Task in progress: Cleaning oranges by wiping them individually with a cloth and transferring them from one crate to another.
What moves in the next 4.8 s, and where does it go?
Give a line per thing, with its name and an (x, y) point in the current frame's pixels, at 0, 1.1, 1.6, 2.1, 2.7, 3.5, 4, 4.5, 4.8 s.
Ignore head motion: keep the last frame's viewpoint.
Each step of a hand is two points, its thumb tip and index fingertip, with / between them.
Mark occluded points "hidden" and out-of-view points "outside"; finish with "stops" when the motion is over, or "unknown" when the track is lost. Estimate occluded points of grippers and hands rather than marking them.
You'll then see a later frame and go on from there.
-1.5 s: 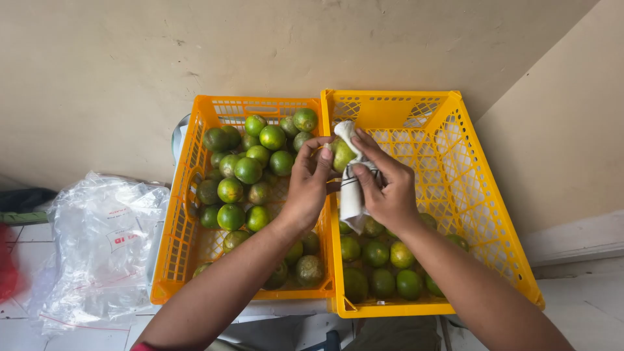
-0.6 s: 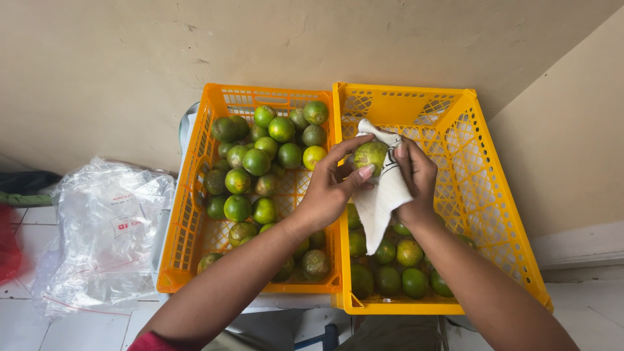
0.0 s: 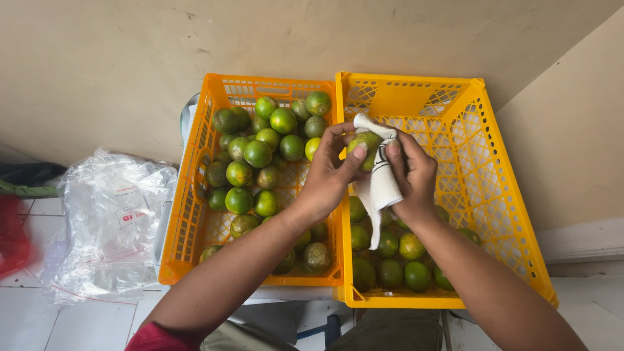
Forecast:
white cloth with printed lettering: (380, 175) (373, 180) (373, 177) (375, 180) (360, 179) (377, 177) (376, 177) (364, 186) (378, 177)
mottled yellow-green orange: (365, 149) (368, 146) (366, 147) (365, 152) (352, 149) (360, 155) (361, 151) stops
left hand: (357, 144)/(357, 128) (362, 153)/(366, 128) (358, 148)/(360, 128) (363, 157)/(363, 135) (334, 146)/(343, 130) (347, 147)/(353, 131) (351, 145)/(353, 133) (339, 141)/(354, 133) (360, 153)/(363, 131)
right hand: (387, 147)/(377, 130) (388, 148)/(381, 127) (388, 147)/(377, 129) (390, 149)/(377, 131) (358, 164)/(364, 134) (385, 150)/(377, 137) (379, 150)/(379, 139) (364, 162)/(370, 132) (391, 140)/(389, 127)

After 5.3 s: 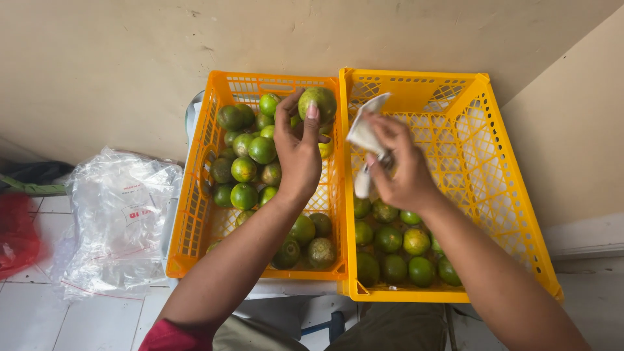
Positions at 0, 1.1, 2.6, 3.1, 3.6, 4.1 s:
white cloth with printed lettering: (367, 138) (339, 148) stops
mottled yellow-green orange: (317, 104) (318, 102) (410, 175) (438, 182) (458, 194) (462, 213)
left hand: (310, 108)/(303, 92) (300, 106)/(288, 90) (402, 191)/(399, 180) (407, 202)/(403, 189) (405, 207)/(400, 194) (405, 206)/(401, 192)
right hand: (371, 152)/(373, 118) (324, 196)/(327, 176) (405, 192)/(399, 173) (432, 188)/(436, 174) (470, 203)/(454, 192) (463, 209)/(449, 201)

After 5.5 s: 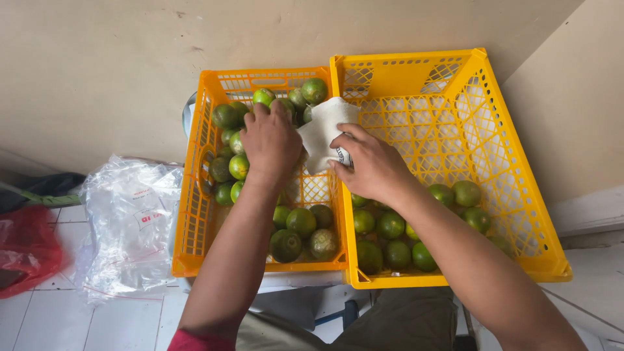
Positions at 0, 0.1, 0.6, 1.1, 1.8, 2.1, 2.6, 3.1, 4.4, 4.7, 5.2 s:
white cloth with printed lettering: (327, 133) (323, 120) (380, 137) (377, 128) (351, 109) (351, 111) (350, 113) (348, 113) (361, 137) (358, 123) (358, 125)
glossy green orange: hidden hidden hidden (349, 115) (335, 110) hidden hidden hidden (356, 107) (346, 110) (347, 112)
left hand: (290, 118)/(281, 119) (282, 131)/(263, 127) (287, 138)/(254, 120) (336, 111)/(351, 103) (348, 117)/(346, 104) (331, 114)/(341, 107) (326, 116)/(340, 104) (328, 114)/(338, 107) (352, 120)/(352, 91) (339, 118)/(343, 100) (336, 112)/(342, 101)
right hand: (338, 166)/(336, 148) (345, 141)/(344, 139) (383, 108)/(398, 102) (408, 97)/(374, 109) (362, 119)/(351, 88) (347, 125)/(342, 93) (342, 130)/(337, 103) (339, 131)/(335, 104) (373, 118)/(370, 85) (350, 124)/(348, 92) (354, 125)/(353, 91)

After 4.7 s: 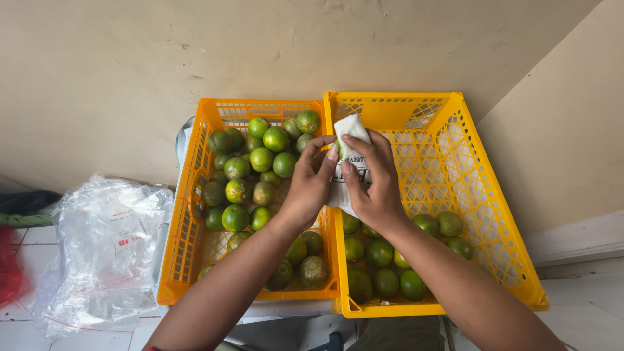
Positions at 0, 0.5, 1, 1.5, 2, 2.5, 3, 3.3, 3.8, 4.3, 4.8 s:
white cloth with printed lettering: (351, 161) (351, 162) (355, 161) (354, 162) (358, 162) (355, 156) (350, 163) (351, 178) (350, 172) (354, 162) (348, 179)
left hand: (332, 154)/(335, 138) (329, 149)/(335, 138) (338, 155)/(339, 135) (332, 151)/(339, 135) (338, 156)/(345, 130) (335, 154)/(338, 127) (329, 150)/(338, 136) (343, 157)/(348, 134) (335, 153)/(342, 139) (332, 155)/(342, 137) (344, 158)/(347, 137)
right hand: (344, 162)/(343, 133) (348, 162)/(347, 132) (351, 160)/(351, 130) (354, 159)/(352, 127) (356, 159)/(355, 129) (346, 163)/(346, 132) (343, 164)/(341, 136) (364, 158)/(354, 131) (359, 161)/(351, 130) (347, 164)/(347, 132) (364, 159)/(355, 134)

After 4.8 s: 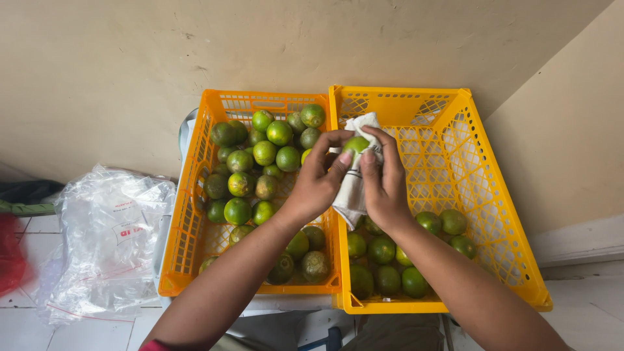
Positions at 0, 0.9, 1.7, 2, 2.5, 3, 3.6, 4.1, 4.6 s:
white cloth with printed lettering: (354, 174) (362, 174) (356, 161) (358, 170) (362, 168) (364, 166) (362, 161) stops
left hand: (349, 153)/(353, 131) (358, 164)/(363, 135) (335, 144)/(349, 133) (346, 152)/(352, 131) (348, 156)/(352, 139) (345, 149)/(347, 130) (326, 144)/(338, 132) (331, 146)/(342, 142) (330, 144)/(346, 133)
right hand: (371, 153)/(362, 128) (387, 152)/(376, 127) (350, 161)/(349, 129) (368, 157)/(361, 127) (366, 158)/(353, 133) (370, 155)/(364, 127) (358, 160)/(356, 127) (358, 161)/(359, 131) (358, 165)/(358, 135)

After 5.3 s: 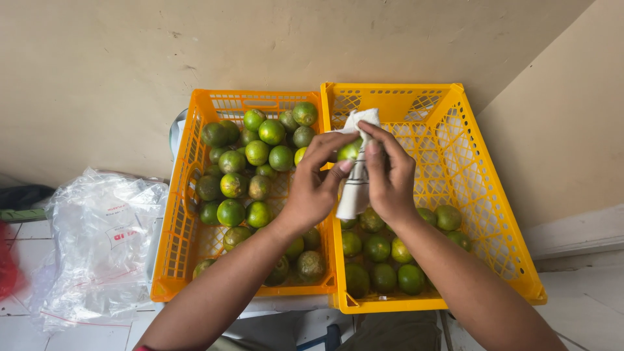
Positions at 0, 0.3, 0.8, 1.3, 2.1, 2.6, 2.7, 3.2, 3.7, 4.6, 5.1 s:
white cloth with printed lettering: (356, 168) (349, 156) (357, 153) (350, 155) (356, 170) (356, 173) (351, 160) (350, 157) (344, 163) (356, 164) (349, 159)
glossy green orange: (350, 151) (333, 146) (340, 140) (337, 143) (347, 148) (348, 150) (337, 146) (336, 147) (330, 153) (341, 142) (334, 151)
left hand: (348, 156)/(355, 130) (314, 140)/(332, 127) (331, 145)/(338, 127) (323, 144)/(333, 129) (339, 152)/(335, 127) (348, 157)/(341, 130) (325, 142)/(334, 133) (322, 143)/(334, 135) (312, 140)/(333, 137) (332, 149)/(338, 134) (319, 145)/(330, 135)
right hand: (371, 145)/(357, 127) (340, 162)/(342, 132) (351, 156)/(351, 127) (343, 161)/(344, 133) (366, 144)/(353, 123) (371, 144)/(353, 126) (350, 161)/(346, 135) (346, 157)/(342, 132) (337, 169)/(336, 141) (354, 155)/(357, 129) (343, 163)/(338, 135)

